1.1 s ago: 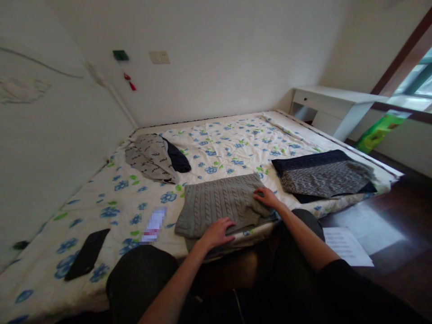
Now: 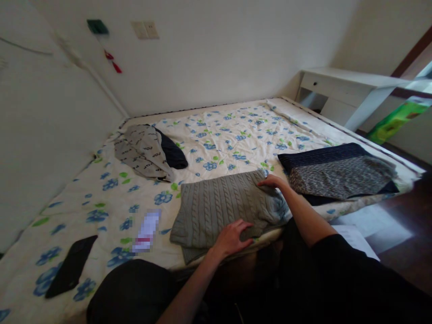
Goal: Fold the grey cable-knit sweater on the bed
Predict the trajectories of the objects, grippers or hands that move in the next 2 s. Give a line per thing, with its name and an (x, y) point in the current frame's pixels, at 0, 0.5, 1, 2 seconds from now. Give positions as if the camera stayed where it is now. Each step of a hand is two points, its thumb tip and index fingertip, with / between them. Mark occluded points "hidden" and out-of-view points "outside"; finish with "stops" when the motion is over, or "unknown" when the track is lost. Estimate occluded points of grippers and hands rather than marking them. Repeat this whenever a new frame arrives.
left hand: (252, 241)/(252, 227) (256, 237)/(261, 227) (220, 210)/(223, 202) (203, 197)/(203, 187)

